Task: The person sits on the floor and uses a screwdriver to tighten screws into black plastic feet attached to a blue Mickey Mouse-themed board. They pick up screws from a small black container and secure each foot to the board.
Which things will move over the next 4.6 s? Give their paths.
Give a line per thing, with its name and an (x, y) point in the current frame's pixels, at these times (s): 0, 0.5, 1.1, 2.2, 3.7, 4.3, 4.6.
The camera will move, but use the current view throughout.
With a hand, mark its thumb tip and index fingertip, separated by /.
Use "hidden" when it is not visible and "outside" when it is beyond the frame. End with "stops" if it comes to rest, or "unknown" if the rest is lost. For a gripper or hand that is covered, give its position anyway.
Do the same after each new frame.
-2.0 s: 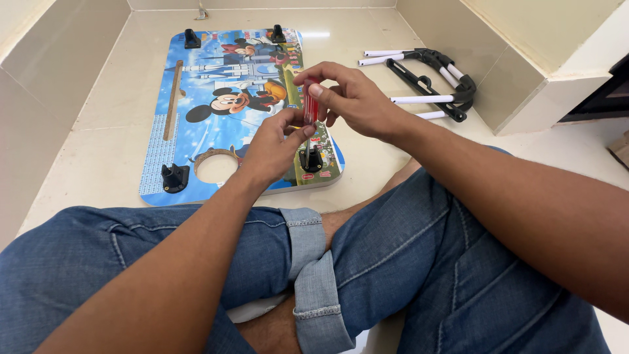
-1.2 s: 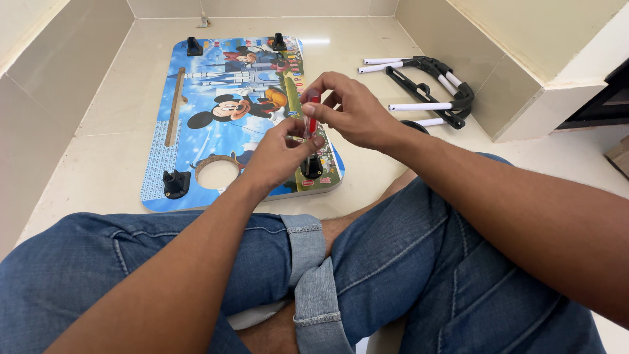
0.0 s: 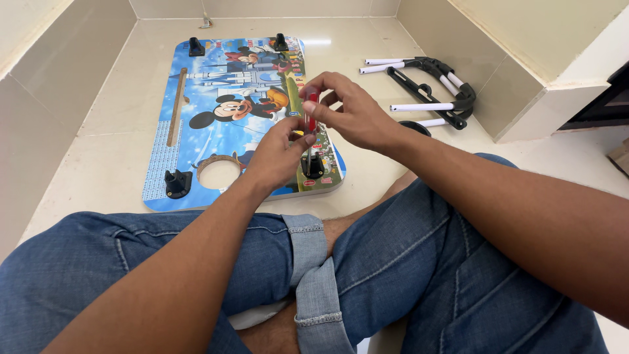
right hand: (306, 107)/(306, 96) (303, 111)/(320, 100) (305, 113)/(323, 106) (303, 112)/(307, 99) (308, 100)/(300, 95) (304, 108)/(306, 100) (314, 92)/(300, 84)

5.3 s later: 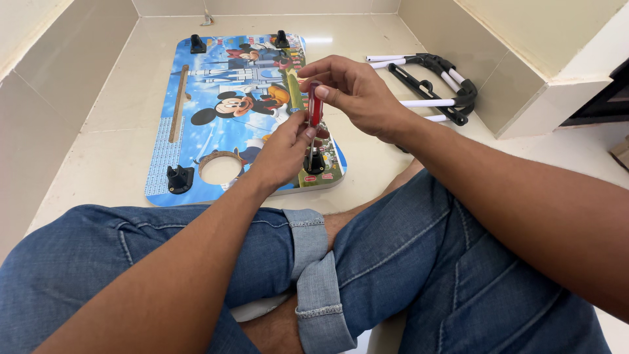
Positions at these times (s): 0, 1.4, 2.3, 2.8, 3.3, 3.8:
left hand: (315, 128)/(321, 121) (325, 138)/(307, 123) (321, 130)/(309, 117) (327, 135)/(300, 124) (317, 124)/(319, 116) (319, 130)/(307, 122)
right hand: (315, 91)/(300, 74) (306, 101)/(302, 89) (311, 90)/(304, 81) (306, 95)/(298, 89) (318, 77)/(307, 74) (308, 91)/(301, 83)

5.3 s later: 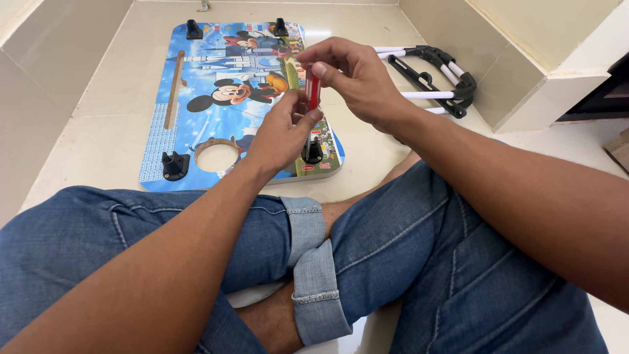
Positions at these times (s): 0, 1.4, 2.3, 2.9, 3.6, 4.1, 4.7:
left hand: (320, 113)/(311, 100) (327, 118)/(307, 111) (316, 129)/(305, 113) (312, 136)/(305, 132) (310, 131)/(310, 129) (314, 132)/(306, 127) (315, 137)/(299, 137)
right hand: (315, 66)/(303, 61) (307, 78)/(306, 70) (306, 80)/(302, 68) (308, 80)/(296, 58) (317, 70)/(301, 56) (307, 81)/(297, 64) (308, 79)/(298, 61)

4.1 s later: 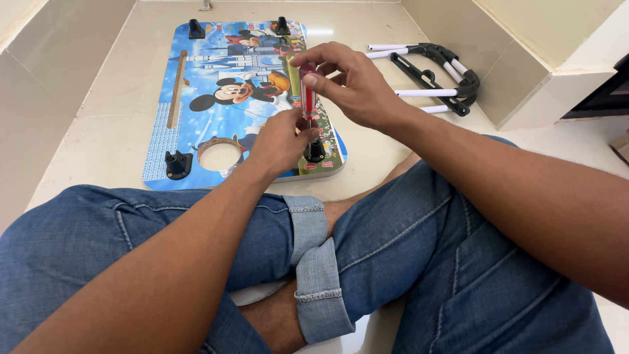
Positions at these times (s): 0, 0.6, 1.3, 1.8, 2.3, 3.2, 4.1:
left hand: (315, 131)/(307, 126) (316, 136)/(300, 136) (325, 116)/(308, 106) (310, 111)/(311, 103) (324, 117)/(310, 103) (320, 119)/(309, 107) (322, 121)/(318, 112)
right hand: (307, 80)/(297, 63) (308, 77)/(298, 59) (322, 66)/(302, 62) (319, 66)/(303, 56) (312, 77)/(321, 69) (310, 72)/(317, 69) (308, 76)/(308, 69)

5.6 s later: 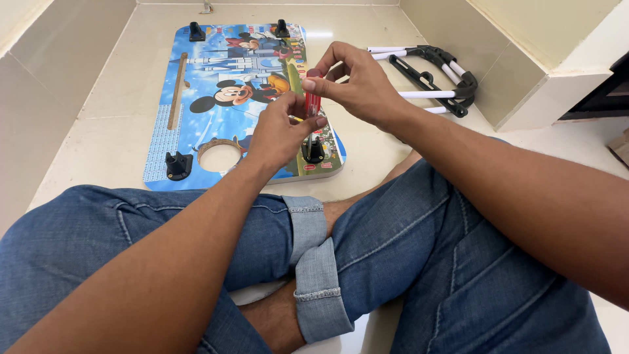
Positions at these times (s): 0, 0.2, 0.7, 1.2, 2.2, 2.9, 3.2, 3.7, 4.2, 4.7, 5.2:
left hand: (323, 119)/(312, 110) (319, 116)/(316, 109) (323, 118)/(306, 111) (323, 117)/(314, 109) (322, 120)/(309, 117) (328, 121)/(309, 113) (322, 120)/(305, 122) (328, 124)/(312, 118) (319, 120)/(311, 113) (325, 124)/(309, 118) (325, 121)/(315, 114)
right hand: (308, 87)/(320, 78) (311, 75)/(303, 69) (306, 86)/(318, 80) (314, 76)/(307, 74) (307, 85)/(318, 79) (308, 81)/(322, 77) (311, 76)/(311, 74) (307, 84)/(311, 75) (315, 72)/(304, 72) (309, 84)/(322, 80) (311, 81)/(317, 77)

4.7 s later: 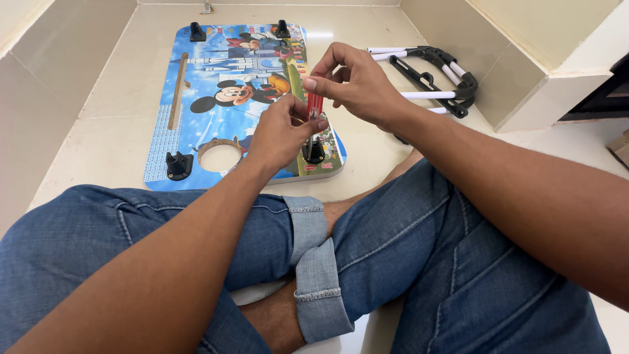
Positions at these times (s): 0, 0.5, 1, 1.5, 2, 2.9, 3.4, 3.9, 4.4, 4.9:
red-handled screwdriver: (314, 105) (315, 104) (311, 105) (311, 107) (312, 108) (312, 104) (314, 93) (321, 102) (330, 102) (322, 95)
left hand: (324, 124)/(307, 118) (323, 121)/(314, 114) (321, 121)/(320, 119) (322, 123)/(306, 118) (324, 122)/(307, 116) (320, 124)/(300, 127) (322, 113)/(304, 114) (320, 122)/(313, 115) (322, 130)/(317, 117) (325, 119)/(318, 110)
right hand: (307, 84)/(321, 80) (309, 81)/(315, 77) (309, 82)/(297, 77) (307, 87)/(312, 83) (305, 90)/(313, 85) (305, 86)/(313, 81) (313, 66)/(312, 61) (315, 82)/(317, 73) (334, 78)/(324, 73) (321, 72)/(314, 62)

